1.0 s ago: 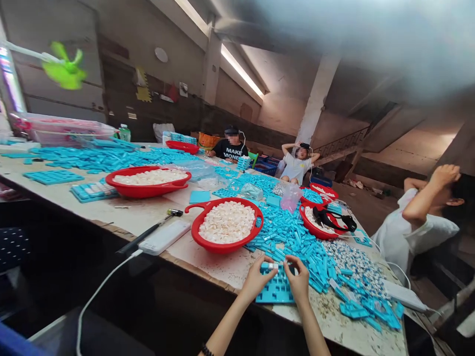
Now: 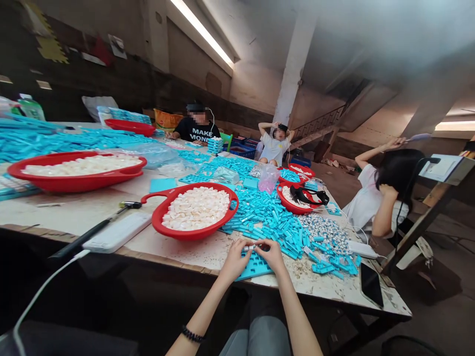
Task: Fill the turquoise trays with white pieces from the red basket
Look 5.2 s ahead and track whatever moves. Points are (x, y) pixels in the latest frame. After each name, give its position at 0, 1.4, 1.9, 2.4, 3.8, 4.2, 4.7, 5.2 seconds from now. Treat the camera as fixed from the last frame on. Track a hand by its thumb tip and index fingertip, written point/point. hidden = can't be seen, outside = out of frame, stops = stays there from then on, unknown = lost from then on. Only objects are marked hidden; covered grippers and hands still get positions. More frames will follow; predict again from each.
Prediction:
turquoise tray with square slots: (254, 263) (252, 263) (252, 265) (249, 267) stops
left hand: (252, 248)/(254, 244) (205, 214)/(206, 214) (214, 206)/(210, 207) (265, 243)/(261, 241) (260, 254)/(259, 252) stops
right hand: (255, 246)/(254, 243) (257, 248)/(255, 247) (258, 250)/(255, 248) (257, 255)/(254, 252) (265, 258)/(253, 251) (265, 264)/(255, 248) stops

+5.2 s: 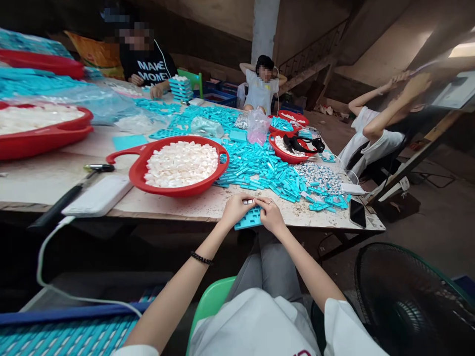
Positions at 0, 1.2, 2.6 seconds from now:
turquoise tray with square slots: (249, 217) (251, 217) (253, 198)
left hand: (256, 202)/(256, 201) (257, 202)/(255, 202) (256, 206)/(250, 192)
right hand: (263, 210)/(250, 200) (264, 212)/(251, 200) (257, 202)/(254, 194)

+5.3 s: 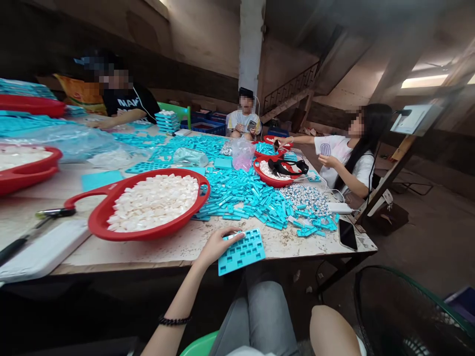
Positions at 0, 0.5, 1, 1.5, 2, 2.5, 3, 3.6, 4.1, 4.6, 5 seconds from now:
small white piece: hidden hidden hidden hidden hidden hidden hidden hidden (252, 227) (240, 235) (240, 236)

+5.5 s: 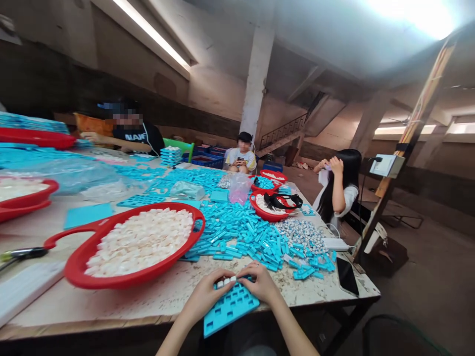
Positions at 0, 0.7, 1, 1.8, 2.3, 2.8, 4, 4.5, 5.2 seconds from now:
right hand: (237, 280)/(234, 280) (238, 280)/(234, 280) (238, 280)/(234, 278) (239, 281)/(235, 269) (239, 280)/(235, 269) (240, 282)/(236, 270) (238, 281)/(234, 276) stops

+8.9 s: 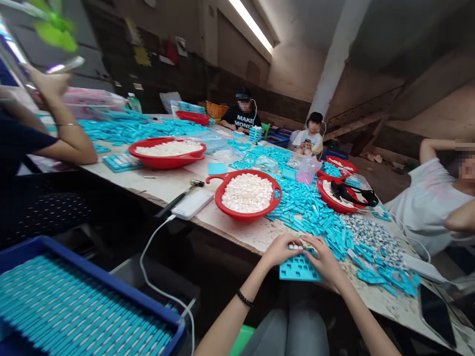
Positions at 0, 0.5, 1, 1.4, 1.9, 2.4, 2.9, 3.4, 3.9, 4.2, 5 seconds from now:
right hand: (304, 248)/(298, 238) (253, 206)/(249, 204) (262, 198)/(257, 197) (313, 241)/(307, 237) (310, 254)/(307, 252) (312, 243)/(311, 241) (315, 248)/(313, 240) (309, 246)/(308, 244) (307, 250)/(305, 249) stops

